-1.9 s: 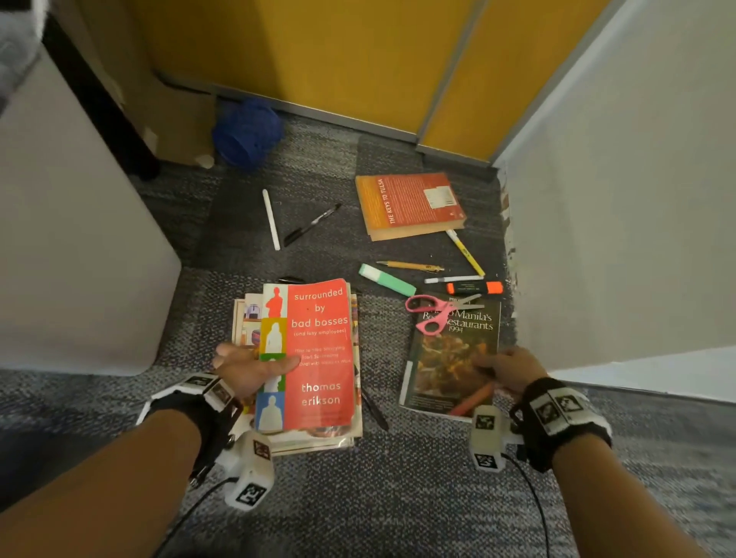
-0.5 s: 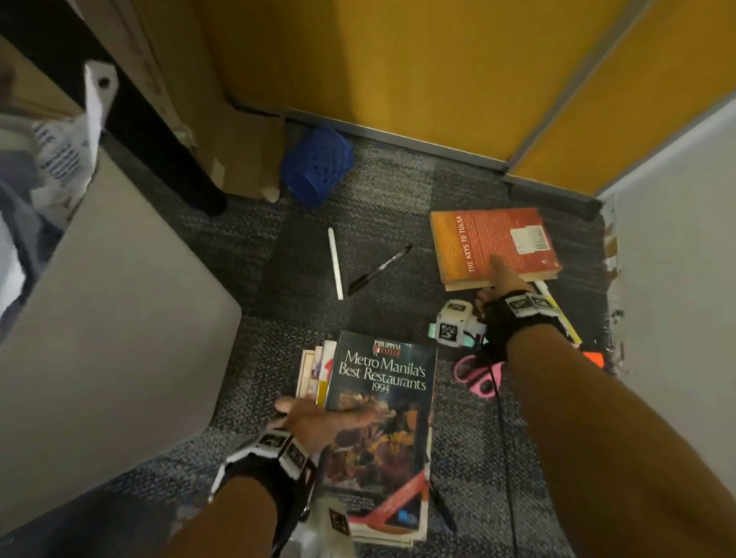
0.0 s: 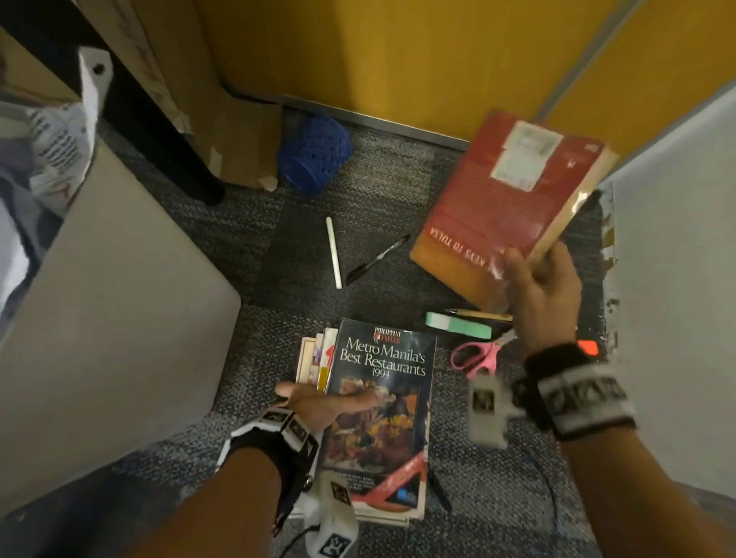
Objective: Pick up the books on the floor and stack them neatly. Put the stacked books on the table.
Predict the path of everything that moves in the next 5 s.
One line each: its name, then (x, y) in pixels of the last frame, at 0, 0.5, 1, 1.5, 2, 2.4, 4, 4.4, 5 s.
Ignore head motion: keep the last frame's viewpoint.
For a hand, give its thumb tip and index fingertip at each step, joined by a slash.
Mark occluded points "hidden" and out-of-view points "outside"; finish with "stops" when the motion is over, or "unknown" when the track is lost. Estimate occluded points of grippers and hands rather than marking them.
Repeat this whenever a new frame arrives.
stack of books with red paperback: (317, 360) (314, 373) (329, 385) (361, 392) (368, 354) hidden hidden hidden hidden
Metro Manila's Best Restaurants book: (377, 414) (381, 361) (430, 422) (380, 436) (392, 393) hidden hidden hidden hidden
The Keys to Tulsa book: (512, 207) (375, 482) (342, 547) (358, 469) (364, 467) hidden hidden hidden hidden
left hand: (377, 398)/(317, 397) (366, 422)/(309, 399) (354, 516)/(323, 424) (345, 480)/(299, 379) (360, 485)/(303, 366) unknown
right hand: (514, 250)/(519, 237) (406, 431)/(414, 408) (389, 507)/(406, 440) (371, 490)/(410, 405) (380, 481)/(430, 382) unknown

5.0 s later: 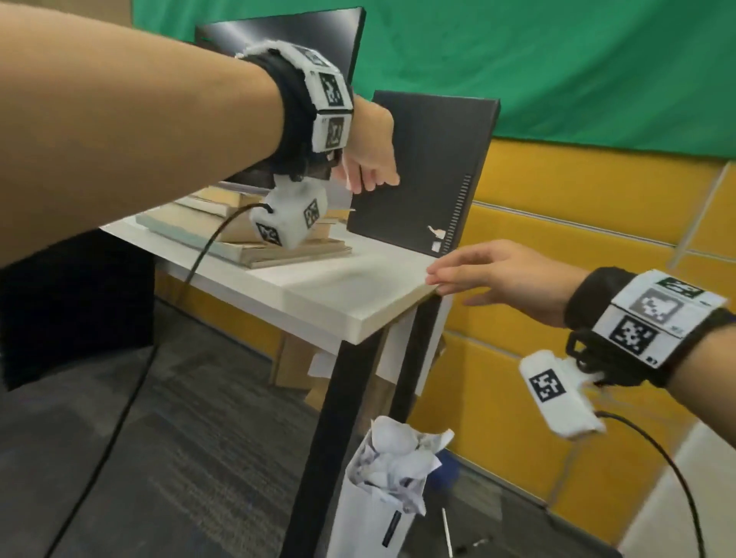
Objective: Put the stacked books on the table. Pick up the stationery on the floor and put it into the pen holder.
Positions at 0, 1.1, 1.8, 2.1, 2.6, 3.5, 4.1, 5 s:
blue pen holder: (445, 468) (445, 468) (445, 468) (445, 468) (445, 468) (445, 468) (445, 468) (459, 488)
white pen: (446, 532) (446, 532) (446, 532) (446, 532) (446, 532) outside outside outside
black marker pen: outside outside outside outside (493, 550) outside outside outside
left hand: (397, 185)/(376, 193) outside outside outside outside outside (460, 534)/(450, 532) (456, 505)/(452, 477)
right hand: (437, 274)/(425, 276) outside outside outside (496, 542)/(489, 552) outside outside outside

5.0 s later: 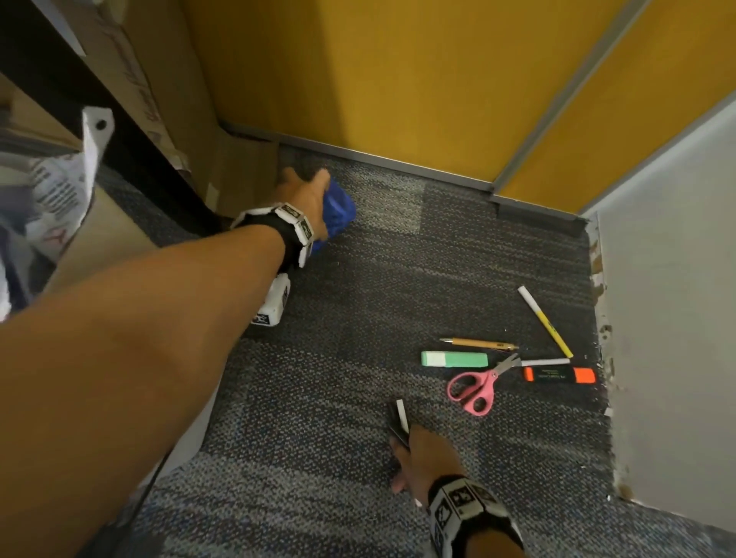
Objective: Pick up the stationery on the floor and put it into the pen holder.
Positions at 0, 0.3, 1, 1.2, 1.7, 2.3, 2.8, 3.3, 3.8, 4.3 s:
blue pen holder: (333, 209) (377, 318) (415, 441) (428, 479) stops
white pen: (403, 418) (421, 463) outside outside outside (493, 538) (554, 489) (501, 492) (462, 494) (462, 494)
clear black ballpoint pen: hidden hidden (472, 545) outside (449, 431) (436, 414) (426, 433) hidden hidden hidden
black marker pen: (397, 428) (420, 434) outside outside outside outside (528, 507) (489, 488) (460, 474) (460, 474)
slim black pen: hidden hidden outside outside (474, 547) (453, 527) (452, 521) hidden hidden hidden
left hand: (327, 241)/(319, 194) (381, 355)/(358, 343) outside/(494, 546) outside (479, 476)/(475, 506) (466, 460)/(465, 505) (466, 408)/(458, 440) (504, 452)/(492, 450) (456, 345)/(455, 331) (454, 338)/(449, 332)
right hand: (390, 435)/(403, 448) (405, 442)/(402, 460) (476, 556)/outside outside (485, 533)/(449, 543) (518, 538)/(473, 548) (541, 461)/(516, 499) (481, 481)/(494, 442) (547, 373)/(557, 385) (557, 369)/(566, 380)

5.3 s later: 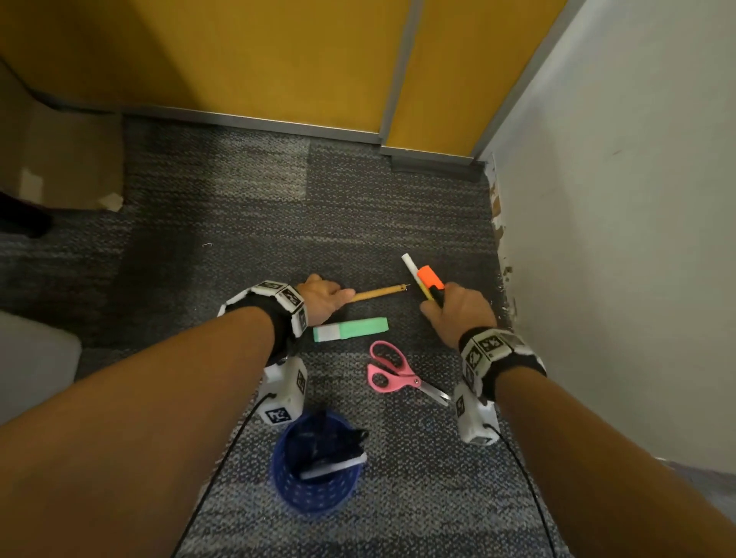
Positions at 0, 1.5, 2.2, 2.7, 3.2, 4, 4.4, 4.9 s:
blue pen holder: (317, 463) (323, 453) (355, 449) (353, 443) (352, 447) (341, 471) outside hidden
pink scissors: (400, 374) hidden (378, 392) (378, 380) (466, 377) (349, 436) stops
green highlighter: (351, 329) (382, 422) (295, 497) stops
orange and black highlighter: (434, 284) (446, 346) (355, 423) stops
yellow and white marker: (416, 276) (423, 363) hidden hidden hidden hidden hidden hidden
yellow pencil: (376, 293) hidden hidden (320, 435) (320, 435) hidden hidden hidden
left hand: (351, 290)/(335, 303) outside/(333, 420) (333, 518)/(323, 396) (334, 513)/(323, 398) (332, 512)/(322, 400) outside/(326, 429) outside unknown
right hand: (424, 302)/(444, 306) (332, 408)/(362, 398) (403, 407)/(398, 413) (380, 417)/(383, 367) (458, 391)/(459, 389) (351, 515)/(382, 432) outside unknown

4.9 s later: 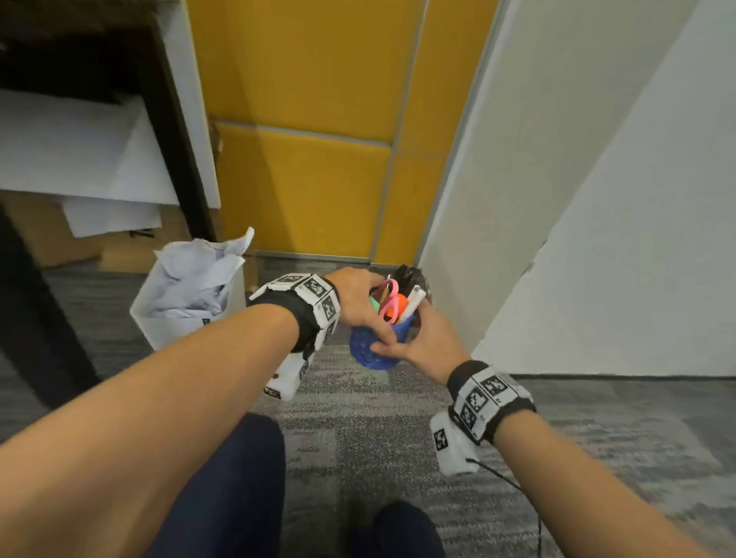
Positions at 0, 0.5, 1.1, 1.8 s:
blue pen holder: (381, 341) (349, 323) hidden outside
left hand: (399, 342)/(389, 300) (349, 335)/(366, 290) unknown
right hand: (370, 346)/(392, 310) (324, 321)/(358, 286) unknown

